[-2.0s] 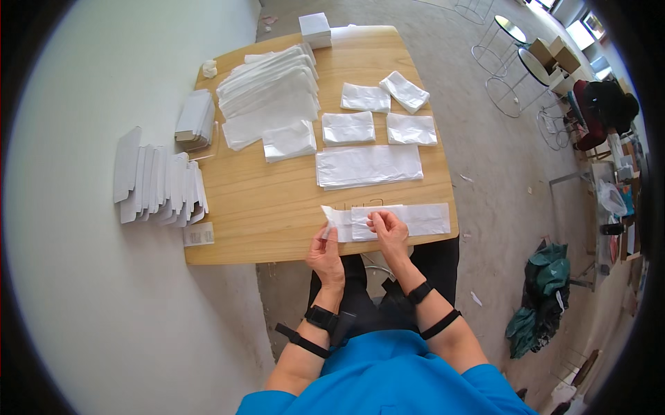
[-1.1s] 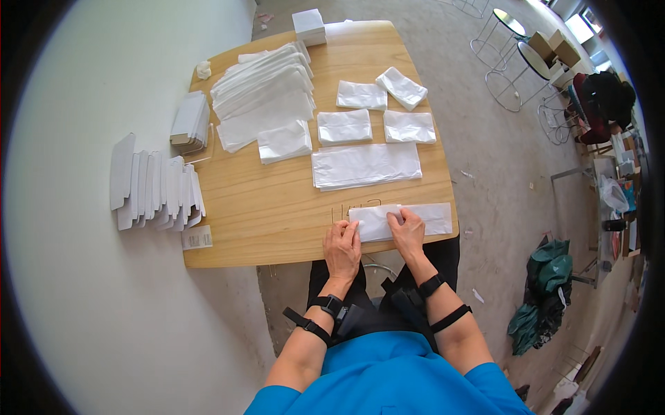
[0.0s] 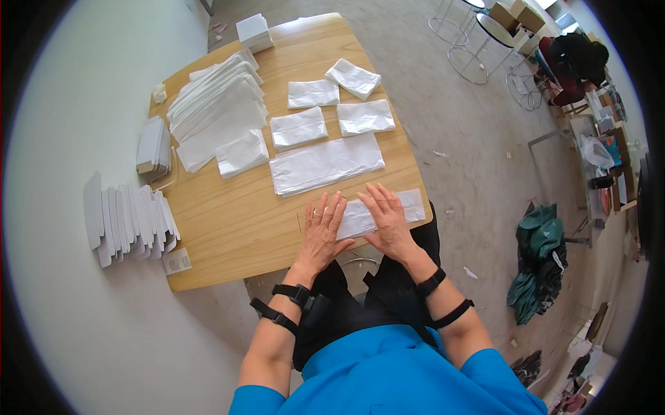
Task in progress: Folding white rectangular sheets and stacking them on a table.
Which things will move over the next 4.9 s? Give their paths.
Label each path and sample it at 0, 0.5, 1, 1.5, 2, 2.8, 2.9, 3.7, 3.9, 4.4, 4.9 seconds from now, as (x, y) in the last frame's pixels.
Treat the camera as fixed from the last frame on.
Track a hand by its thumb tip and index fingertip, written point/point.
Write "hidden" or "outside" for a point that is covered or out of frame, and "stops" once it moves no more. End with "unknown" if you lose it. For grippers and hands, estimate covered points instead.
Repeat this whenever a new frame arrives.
white rectangular sheet: (327, 164) (327, 164) (327, 164) (329, 166) (333, 162) (249, 256) (249, 256) (265, 267) (296, 255) (312, 225) (312, 226)
left hand: (349, 239)/(343, 200) (336, 227)/(325, 204) (311, 216)/(320, 212) (268, 219)/(274, 214) (284, 166)/(284, 166) (227, 276)/(229, 264) (227, 275)/(230, 264) (210, 289)/(214, 274) (247, 275)/(250, 269) (269, 236)/(271, 238) (271, 237)/(269, 239)
right hand: (368, 228)/(363, 195) (384, 217)/(392, 195) (367, 201)/(363, 203) (312, 169)/(314, 168) (319, 199)/(321, 199) (375, 248)/(374, 237) (375, 246)/(374, 235) (334, 239)/(321, 242) (352, 237)/(350, 237) (365, 212)/(372, 209) (363, 215)/(371, 212)

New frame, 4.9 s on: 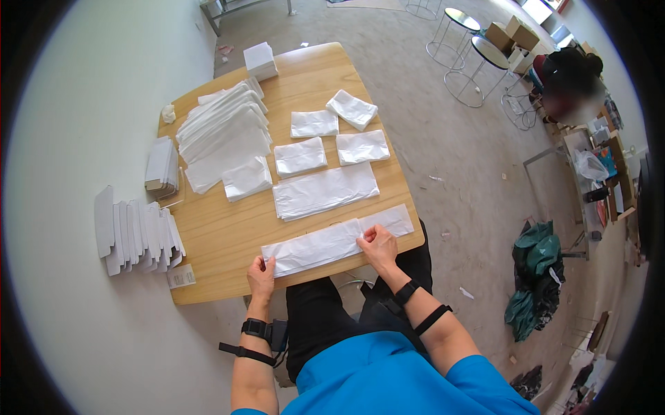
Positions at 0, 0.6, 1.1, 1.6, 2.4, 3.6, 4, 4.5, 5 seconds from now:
left hand: (273, 257)/(271, 259) (349, 245)/(348, 239) (356, 248)/(352, 242) (349, 243)/(345, 244) (344, 245)/(341, 246) (308, 275)/(296, 258) (326, 280)/(314, 255) (334, 273)/(331, 257) (360, 243)/(359, 230)
right hand: (360, 239)/(368, 236) (358, 238)/(369, 236) (361, 244)/(366, 237) (366, 243)/(370, 237) (374, 231)/(374, 219) (382, 233)/(382, 223) (380, 240)/(382, 230) (384, 229)/(389, 221) (410, 222)/(414, 225)

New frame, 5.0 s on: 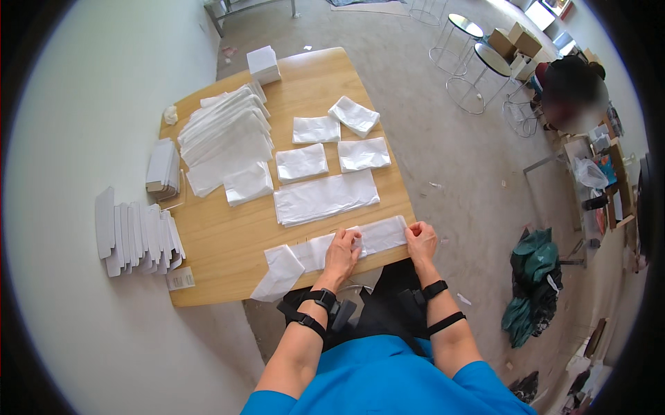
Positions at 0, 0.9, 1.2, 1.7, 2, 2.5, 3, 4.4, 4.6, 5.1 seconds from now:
white rectangular sheet: (380, 234) (335, 245) (337, 246) (336, 246) (337, 246) (338, 246) (331, 246) (311, 261) (311, 261) hidden
white rectangular sheet: (310, 255) (278, 268) (278, 268) (278, 268) (278, 268) (278, 268) (278, 268) (277, 269) (287, 262) (344, 245)
left hand: (358, 250)/(357, 237) (325, 245)/(312, 237) (320, 245)/(304, 233) (318, 245)/(303, 232) (316, 243)/(305, 230) (318, 246)/(307, 231) (317, 240)/(323, 242) (271, 283)/(272, 281) (269, 282)/(275, 276) (322, 281)/(301, 253)
right hand: (408, 229)/(412, 232) (340, 260)/(343, 251) (370, 237)/(372, 237) (362, 235)/(367, 238) (362, 233)/(368, 235) (362, 233)/(368, 236) (345, 235)/(350, 236) (282, 293)/(273, 274) (297, 275)/(298, 257) (380, 242)/(382, 232)

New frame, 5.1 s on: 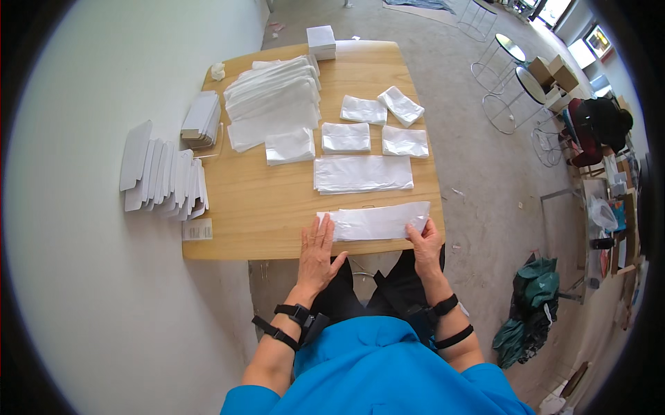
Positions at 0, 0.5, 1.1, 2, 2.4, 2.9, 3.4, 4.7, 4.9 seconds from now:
white rectangular sheet: (374, 222) (377, 223) (375, 222) (384, 222) stops
left hand: (345, 254)/(332, 222) (342, 255)/(331, 229) (350, 259)/(347, 230) (346, 262)/(348, 232) (345, 254)/(338, 236) (328, 234)/(325, 234) (340, 227)/(339, 226) (345, 235)/(344, 222) (359, 242)/(355, 215)
right hand: (409, 225)/(411, 217) (417, 222)/(420, 215) (416, 223)/(420, 216) (363, 231)/(359, 222) (361, 231)/(356, 219) (360, 231)/(355, 220) (360, 219)/(361, 223) (418, 215)/(419, 211) (413, 221)/(411, 217)

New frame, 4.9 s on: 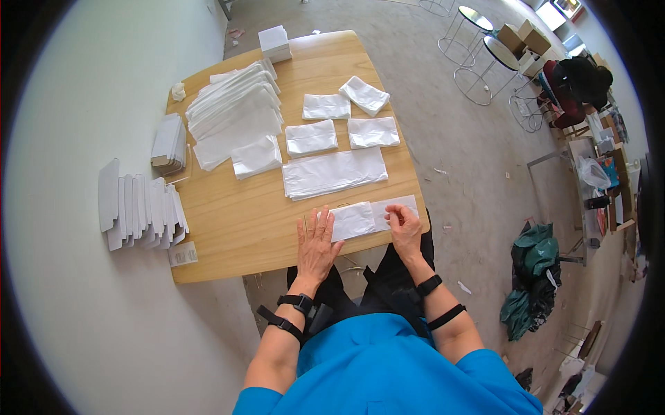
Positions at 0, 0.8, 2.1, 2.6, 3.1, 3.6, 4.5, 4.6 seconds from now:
left hand: (341, 242)/(332, 216) (335, 244)/(316, 214) (321, 229)/(316, 224) (325, 248)/(323, 237) (321, 240)/(314, 230) (329, 246)/(305, 215) (328, 214)/(335, 216) (327, 215)/(334, 216)
right hand: (393, 213)/(391, 209) (385, 223)/(384, 215) (375, 221)/(380, 220) (378, 226)/(384, 227) (378, 216)/(385, 216) (343, 244)/(325, 207) (395, 209)/(386, 210) (399, 212)/(392, 212)

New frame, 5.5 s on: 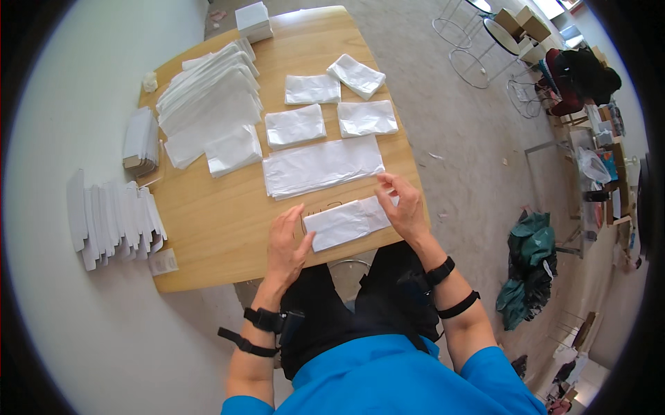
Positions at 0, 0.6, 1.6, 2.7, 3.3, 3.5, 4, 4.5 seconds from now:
white rectangular sheet: (323, 166) (324, 169) (293, 192) (309, 231) (312, 231) (312, 229) (309, 230) (307, 231)
left hand: (316, 238)/(304, 206) (273, 236)/(276, 230) (259, 206)/(266, 191) (260, 240)/(263, 243) (264, 240)/(253, 236) (318, 238)/(316, 230) (354, 235)/(352, 225) (356, 231)/(352, 229)
right hand: (370, 202)/(374, 174) (302, 179)/(307, 180) (354, 174)/(320, 171) (364, 216)/(370, 212) (364, 215)/(369, 215) (366, 214)/(371, 214) (363, 230)/(371, 223) (363, 228)/(364, 218)

